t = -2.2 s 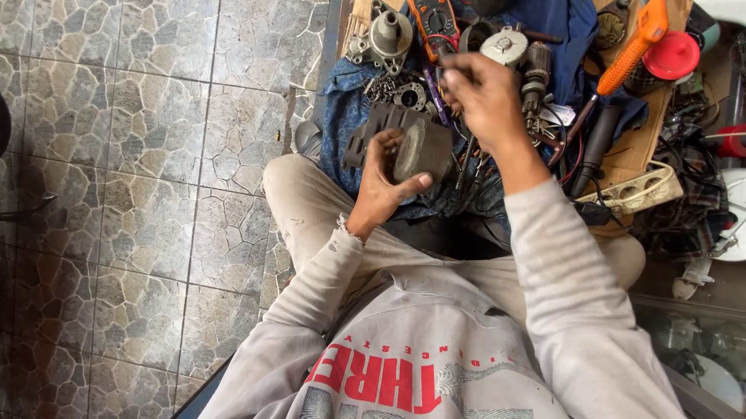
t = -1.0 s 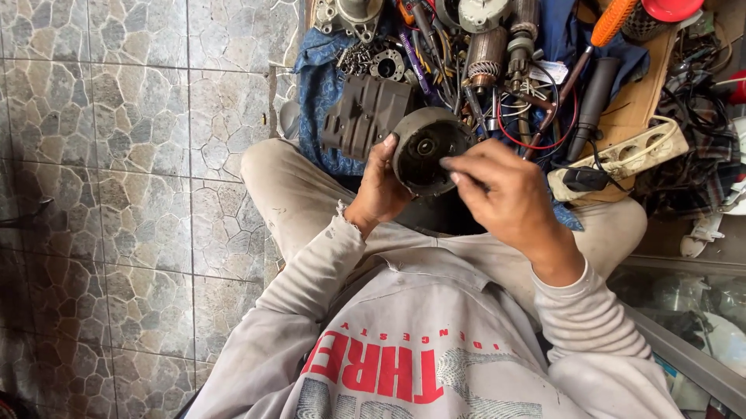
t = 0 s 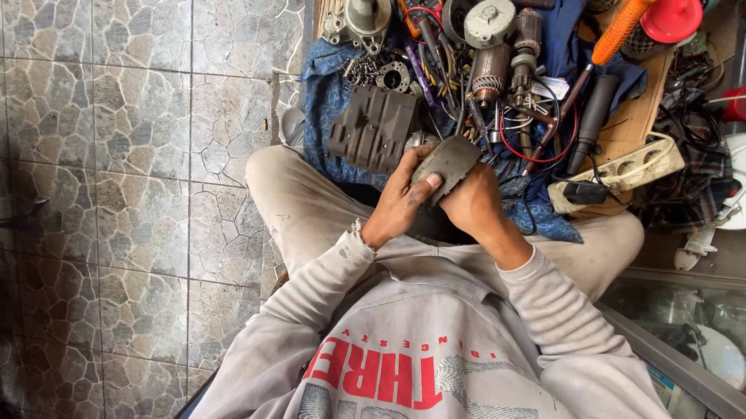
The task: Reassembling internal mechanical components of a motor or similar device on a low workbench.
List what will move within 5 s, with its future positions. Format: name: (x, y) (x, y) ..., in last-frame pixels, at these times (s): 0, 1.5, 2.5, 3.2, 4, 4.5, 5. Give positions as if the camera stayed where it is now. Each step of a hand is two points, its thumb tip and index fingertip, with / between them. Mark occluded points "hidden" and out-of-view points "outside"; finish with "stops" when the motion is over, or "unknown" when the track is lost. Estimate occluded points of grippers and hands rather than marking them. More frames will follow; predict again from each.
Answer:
round grey metal motor housing cup: (445, 168) (432, 163) (435, 171) (409, 170) (429, 161) (434, 153) (446, 168)
left hand: (434, 173)/(438, 147) (425, 166)/(425, 145) (431, 172)/(426, 155) (372, 157)/(401, 154) (397, 161)/(422, 143) (399, 153)/(425, 131) (434, 178)/(436, 143)
right hand: (428, 170)/(438, 179) (428, 183)/(435, 182) (425, 186)/(436, 194) (457, 102)/(452, 115) (444, 200)/(443, 182) (438, 188)/(439, 182) (432, 170)/(436, 172)

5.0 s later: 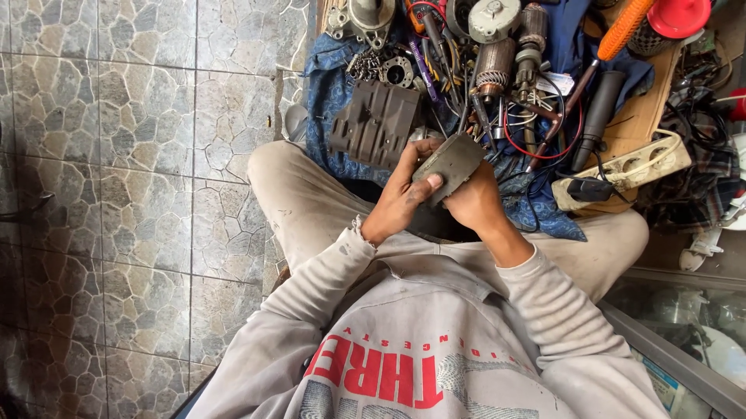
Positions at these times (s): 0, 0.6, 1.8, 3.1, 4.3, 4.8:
round grey metal motor housing cup: (449, 166) (454, 168) (457, 166) (439, 157) (414, 140) (413, 138)
left hand: (436, 176)/(439, 141) (446, 178)/(441, 142) (462, 201)/(439, 127) (426, 164)/(428, 133) (360, 131)/(404, 119) (360, 129)/(404, 119)
right hand: (435, 168)/(439, 171) (443, 172)/(446, 179) (436, 167)/(448, 169) (433, 164)/(436, 159) (457, 188)/(456, 173) (455, 195)/(457, 173)

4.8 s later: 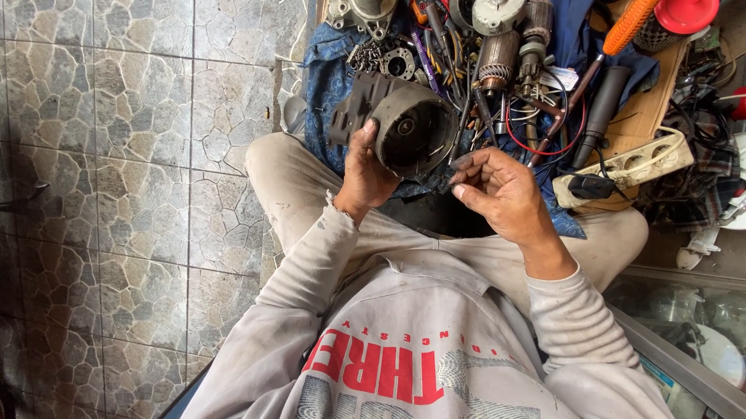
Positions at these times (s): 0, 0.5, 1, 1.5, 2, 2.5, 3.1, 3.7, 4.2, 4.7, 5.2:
round grey metal motor housing cup: (415, 134) (425, 137) (428, 139) (425, 133) (426, 136) (430, 138) (430, 136) (418, 137) (425, 142) (413, 156) (411, 159)
left hand: (362, 123)/(406, 114) (390, 135)/(413, 117) (399, 129)/(419, 121) (389, 131)/(407, 109) (394, 130)/(418, 114) (424, 152)/(420, 110) (400, 132)/(418, 115) (394, 129)/(411, 117) (419, 140)/(423, 121) (403, 137)/(397, 132) (376, 133)/(414, 138)
right hand: (457, 192)/(458, 169) (450, 170)/(446, 162) (444, 175)/(444, 169) (432, 180)/(426, 177) (433, 182)/(430, 161) (430, 189)/(447, 185) (435, 187)/(441, 173) (455, 164)/(445, 144) (448, 171)/(438, 158) (450, 108)/(448, 97) (455, 107)/(447, 97)

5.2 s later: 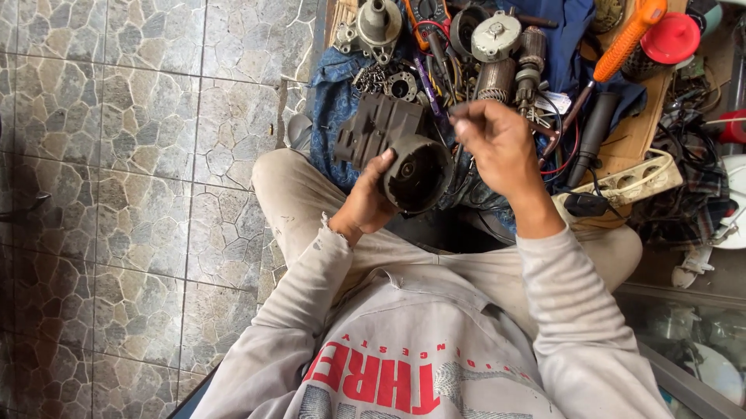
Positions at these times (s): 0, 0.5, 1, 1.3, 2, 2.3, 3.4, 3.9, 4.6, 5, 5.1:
round grey metal motor housing cup: (415, 173) (438, 165) (425, 159) (429, 166) (414, 135) (415, 143) (414, 151) (413, 159) (425, 154) (409, 158) (406, 160)
small white printed packet: (554, 104) (554, 104) (554, 104) (554, 104) (554, 104) (554, 104) (464, 141) (504, 129) (539, 95) (552, 89) (554, 92)
left hand: (383, 148)/(419, 154) (393, 151)/(432, 157) (392, 145)/(428, 144) (418, 167)/(426, 138) (437, 151)/(390, 105) (418, 149)/(401, 115) (371, 130)/(409, 126) (378, 138)/(408, 133) (388, 126)/(419, 131) (371, 136)/(402, 130) (368, 124)/(404, 134)
right hand: (459, 125)/(452, 116) (476, 162)/(474, 149) (481, 164)/(471, 154) (450, 196)/(445, 179) (466, 167)/(467, 156) (508, 138)/(509, 124) (471, 145)/(474, 136) (511, 131)/(519, 120) (535, 111)/(542, 106) (554, 107)/(563, 82) (540, 126)/(546, 114)

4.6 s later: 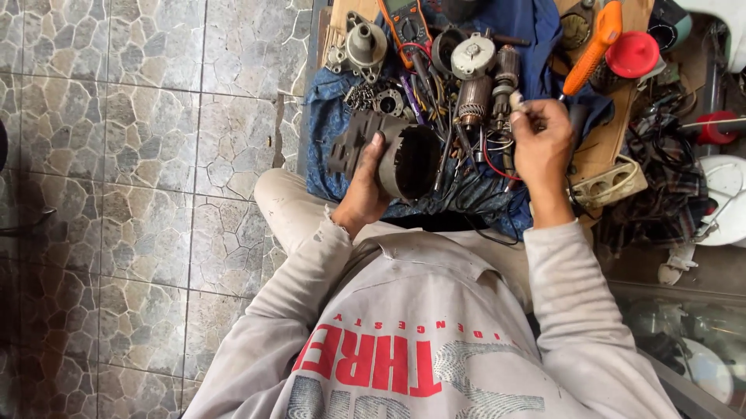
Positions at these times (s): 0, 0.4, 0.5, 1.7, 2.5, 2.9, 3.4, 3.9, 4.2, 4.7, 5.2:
round grey metal motor housing cup: (409, 161) (393, 165) (389, 167) (388, 165) (383, 164) (385, 160) (374, 156) (377, 162) (379, 161) (381, 164) (374, 164)
purple-handled brush: (411, 98) (411, 98) (411, 98) (411, 98) (411, 98) (411, 98) (411, 98) (411, 98) (411, 98) (411, 98) (424, 128)
small white printed packet: (516, 101) (530, 95) (531, 98) (542, 86) (531, 91) stops
left hand: (372, 135)/(403, 138) (355, 145)/(386, 138) (352, 134)/(388, 142) (352, 146)/(383, 139) (345, 139)/(382, 148) (347, 134)/(387, 145) (328, 126)/(372, 136) (331, 129)/(374, 140) (332, 135)/(381, 143) (332, 138)/(378, 136) (328, 144)/(370, 138)
right hand: (514, 117)/(520, 111) (533, 112)/(540, 88) (520, 130)/(525, 119) (545, 101)/(553, 77) (532, 112)/(533, 102) (476, 175)/(476, 166) (466, 181)/(468, 175) (463, 193)/(462, 186) (485, 175)/(479, 167) (467, 156)/(472, 142) (419, 110)/(419, 97)

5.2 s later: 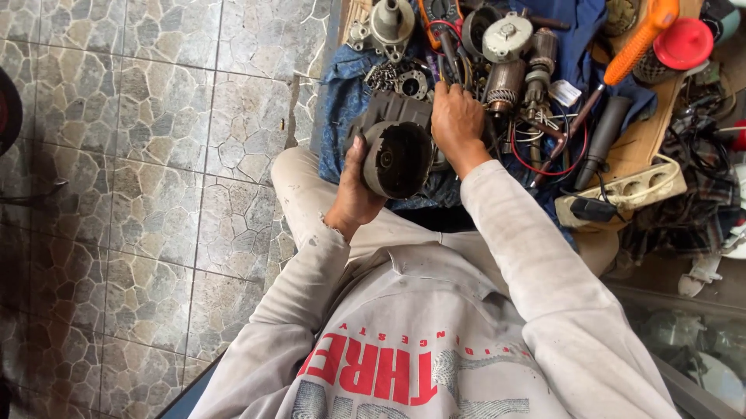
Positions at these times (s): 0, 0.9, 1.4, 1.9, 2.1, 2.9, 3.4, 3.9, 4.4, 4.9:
round grey metal motor housing cup: (396, 159) (418, 153) (426, 154) (426, 148) (427, 148) (418, 147) (417, 152) (422, 149) stops
purple-handled brush: (455, 120) (479, 191) (482, 170) (463, 182) (475, 174) (475, 172) (480, 181) (453, 194) (476, 184) (456, 201)
left hand: (351, 137)/(393, 132) (395, 136)/(407, 126) (414, 143)/(424, 122) (410, 148)/(430, 111) (408, 146)/(433, 108) (406, 144)/(417, 113) (396, 135)/(414, 108) (413, 149)/(420, 113) (411, 158)/(424, 119) (413, 153)/(422, 112)
right hand: (442, 103)/(443, 90) (485, 206)/(487, 188) (486, 192)/(470, 169) (478, 206)/(462, 190) (484, 197)/(466, 171) (490, 197)/(471, 174) (511, 205)/(491, 187) (467, 212)/(450, 192) (491, 206)/(475, 184) (471, 220)/(455, 204)

